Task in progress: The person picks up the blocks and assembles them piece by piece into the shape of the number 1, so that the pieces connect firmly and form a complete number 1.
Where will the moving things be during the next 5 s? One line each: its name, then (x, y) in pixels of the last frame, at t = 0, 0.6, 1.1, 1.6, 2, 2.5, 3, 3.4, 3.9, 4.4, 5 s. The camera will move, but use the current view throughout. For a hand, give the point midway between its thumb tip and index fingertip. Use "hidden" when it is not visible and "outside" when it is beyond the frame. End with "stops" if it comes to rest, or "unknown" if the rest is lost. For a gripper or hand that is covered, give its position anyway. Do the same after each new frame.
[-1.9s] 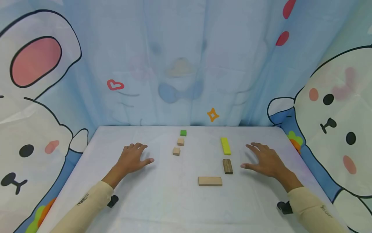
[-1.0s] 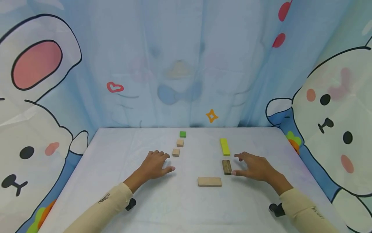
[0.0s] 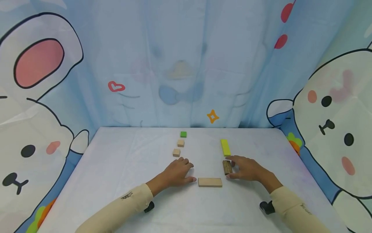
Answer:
long light wooden block: (210, 183) (210, 183) (210, 182) (210, 182) (210, 182) (210, 182) (209, 181) (207, 180) (203, 177) stops
left hand: (204, 171) (211, 177) (212, 179) (210, 179) (210, 179) (210, 179) (209, 179) (207, 178) (204, 175) (202, 175) (201, 177)

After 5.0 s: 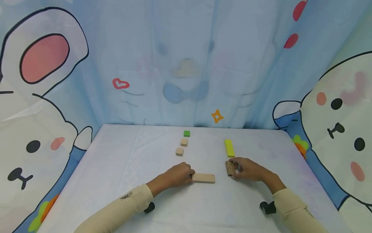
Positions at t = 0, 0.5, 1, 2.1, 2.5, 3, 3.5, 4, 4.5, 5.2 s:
dark brown wooden block: (230, 169) (230, 169) (229, 167) (221, 164) (217, 162) (213, 163) (209, 164) (206, 164) (204, 165) (202, 166)
right hand: (239, 167) (239, 167) (237, 166) (230, 162) (226, 162) (222, 161) (218, 162) (215, 163) (213, 163) (210, 164)

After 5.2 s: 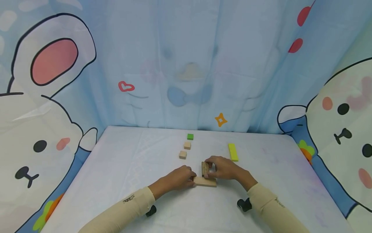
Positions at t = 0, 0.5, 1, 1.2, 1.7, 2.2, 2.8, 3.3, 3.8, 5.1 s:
right hand: (214, 167) (213, 168) (214, 169) (213, 169) (213, 169) (213, 169) (213, 169) (213, 170) (213, 169) (234, 156)

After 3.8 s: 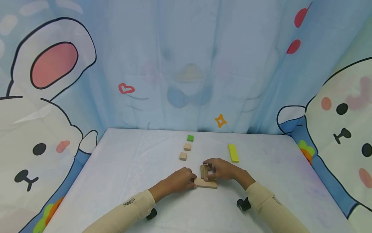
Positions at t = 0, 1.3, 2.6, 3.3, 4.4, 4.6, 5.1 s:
right hand: (213, 170) (235, 157) (243, 153) stops

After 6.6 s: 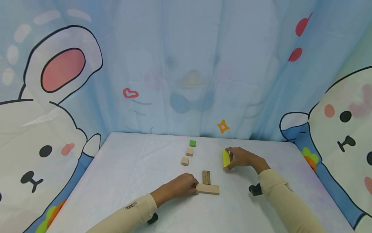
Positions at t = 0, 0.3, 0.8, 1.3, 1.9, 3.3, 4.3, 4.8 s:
long yellow block: (226, 159) (224, 159) (219, 158) (216, 158) (212, 158) (206, 160) stops
right hand: (235, 158) (233, 158) (228, 157) (225, 157) (221, 158) (215, 159) stops

